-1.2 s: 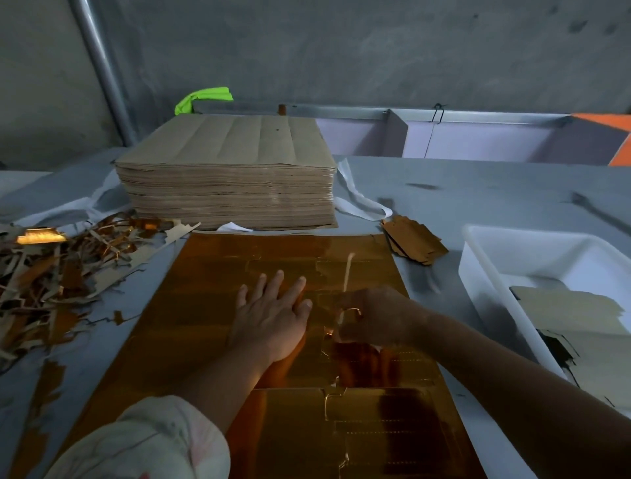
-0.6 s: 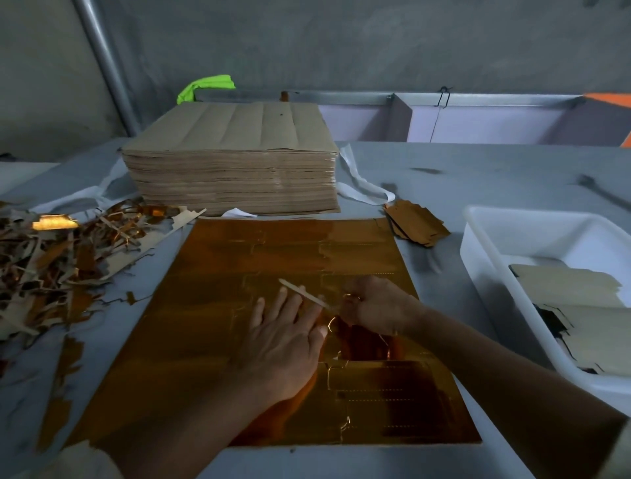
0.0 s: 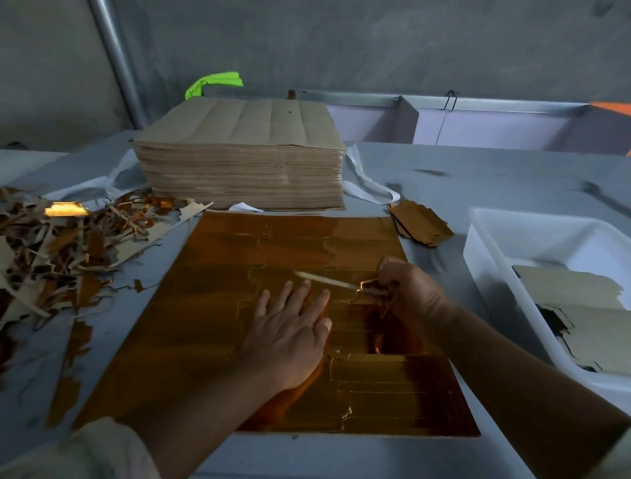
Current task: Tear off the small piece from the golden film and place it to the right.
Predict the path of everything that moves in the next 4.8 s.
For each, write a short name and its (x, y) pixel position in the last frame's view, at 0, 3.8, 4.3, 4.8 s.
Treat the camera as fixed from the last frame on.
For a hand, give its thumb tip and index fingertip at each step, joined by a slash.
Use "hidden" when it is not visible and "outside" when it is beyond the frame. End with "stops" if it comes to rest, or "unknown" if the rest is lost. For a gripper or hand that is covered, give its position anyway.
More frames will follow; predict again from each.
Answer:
thin cardboard waste strips: (337, 283) hidden (430, 425) (430, 411)
left hand: (326, 313)/(326, 280) (325, 412)/(346, 325) (329, 421)/(342, 328) (328, 400)/(346, 329)

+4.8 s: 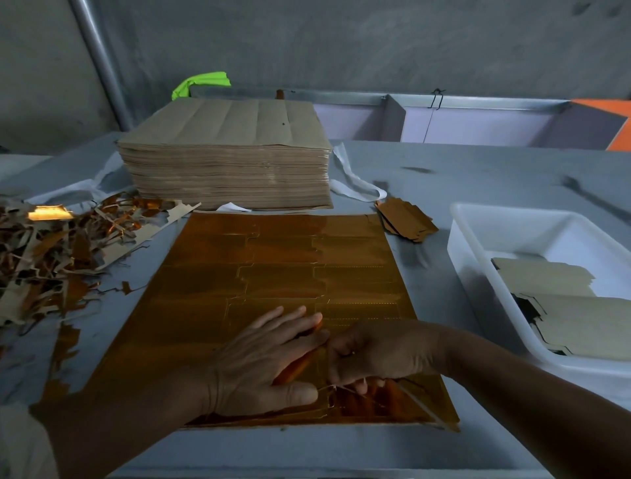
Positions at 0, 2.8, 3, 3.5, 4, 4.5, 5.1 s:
thin cardboard waste strips: (412, 398) hidden (291, 296) (255, 277) (220, 271) hidden hidden

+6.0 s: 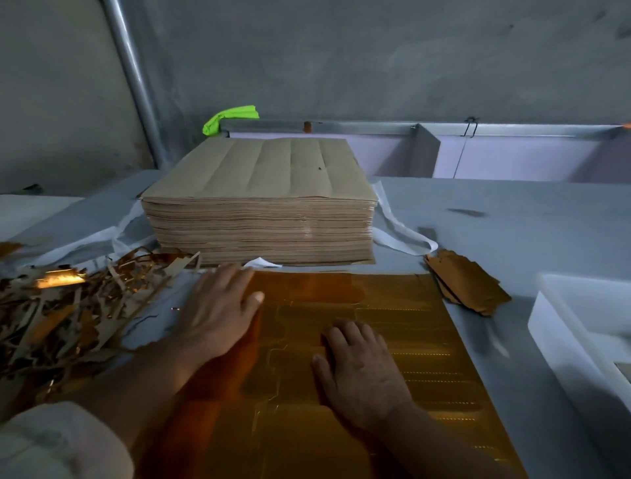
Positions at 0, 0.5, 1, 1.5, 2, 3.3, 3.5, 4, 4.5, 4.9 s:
long narrow edge strip: (322, 273) (322, 273) (322, 273) (322, 273) (322, 273) (322, 273) (322, 273) (315, 272) (306, 243) (307, 243)
left hand: (260, 290)/(250, 262) (316, 306)/(279, 262) (315, 307)/(274, 266) (316, 310)/(276, 267) (314, 306)/(278, 268) (285, 270)/(283, 260) (281, 270)/(281, 259) (277, 272)/(280, 269) (266, 261)/(269, 263) (266, 260)/(269, 262)
right hand: (312, 349)/(319, 331) (327, 325)/(327, 311) (337, 298)/(363, 297) (345, 294)/(358, 296) (373, 301)/(362, 302) (374, 286)/(366, 278) (372, 287)/(365, 280) (373, 286)/(365, 279) (359, 278)/(361, 267) (351, 278)/(353, 272)

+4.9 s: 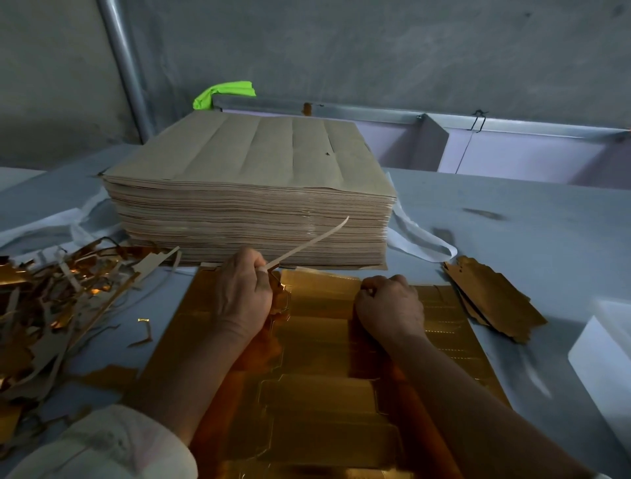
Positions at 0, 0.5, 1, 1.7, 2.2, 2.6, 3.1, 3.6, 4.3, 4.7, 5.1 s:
small golden film piece: (320, 294) (320, 295) (319, 294) (329, 288) (343, 273) (374, 270) (488, 275) (493, 288) (489, 285) (504, 299) (504, 299)
small golden film piece: (321, 346) (321, 346) (321, 346) (321, 346) (321, 346) (321, 346) (321, 346) (321, 346) (321, 346) (321, 346) (335, 333)
long narrow edge strip: (310, 243) (315, 266) (315, 266) hidden hidden hidden hidden hidden hidden hidden hidden
left hand: (259, 262)/(263, 265) (264, 264)/(259, 251) (315, 329)/(275, 266) (316, 333)/(276, 270) (316, 330)/(277, 268) (313, 330)/(276, 270) (333, 352)/(305, 279) (335, 361)/(312, 295) (334, 357)/(311, 297) (335, 360)/(313, 304) (336, 362)/(314, 307)
right hand: (360, 288)/(362, 279) (354, 281)/(356, 281) (353, 276)/(356, 285) (362, 274)/(363, 284) (377, 269)/(376, 275) (405, 276)/(401, 274) (517, 291)/(517, 282) (508, 310)/(520, 300) (486, 309)/(507, 276) (381, 311)/(382, 280) (339, 339)/(354, 308)

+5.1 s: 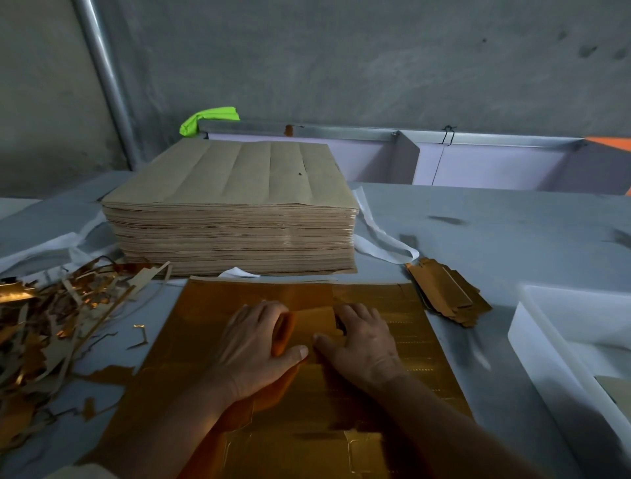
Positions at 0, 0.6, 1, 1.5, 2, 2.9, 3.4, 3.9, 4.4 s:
small golden film piece: (312, 330) (298, 334) (303, 335) (310, 333) (308, 337) stops
left hand: (308, 351)/(291, 306) (295, 364)/(262, 289) (292, 334)/(275, 286) (303, 328)/(297, 290) (301, 325)/(296, 314) (293, 330)/(302, 310) (296, 325)/(302, 302) (295, 331)/(295, 324) (297, 317)/(297, 310)
right hand: (311, 331)/(325, 305) (322, 324)/(329, 328) (322, 325)/(323, 331) (320, 328)/(323, 329) (316, 332)/(328, 314) (316, 329)/(323, 299) (315, 330)/(320, 301) (314, 332)/(322, 310) (320, 329)/(316, 327)

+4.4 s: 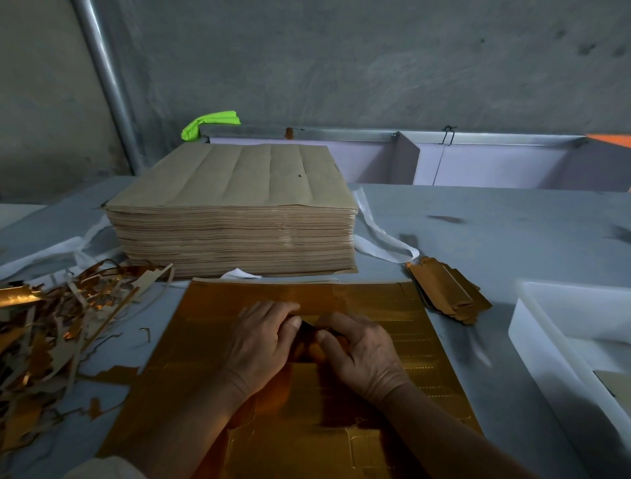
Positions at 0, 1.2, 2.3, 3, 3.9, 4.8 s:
small golden film piece: (308, 340) (307, 336) (323, 329) (301, 333) (307, 316) (451, 280)
left hand: (298, 316)/(298, 309) (300, 317)/(297, 318) (332, 347)/(318, 349) (288, 378)/(265, 304) (288, 376)/(264, 305) (292, 362)/(273, 295)
right hand: (320, 328)/(317, 326) (322, 321)/(329, 334) (333, 304)/(338, 336) (332, 318)/(337, 334) (340, 303)/(340, 316) (466, 292)/(476, 287)

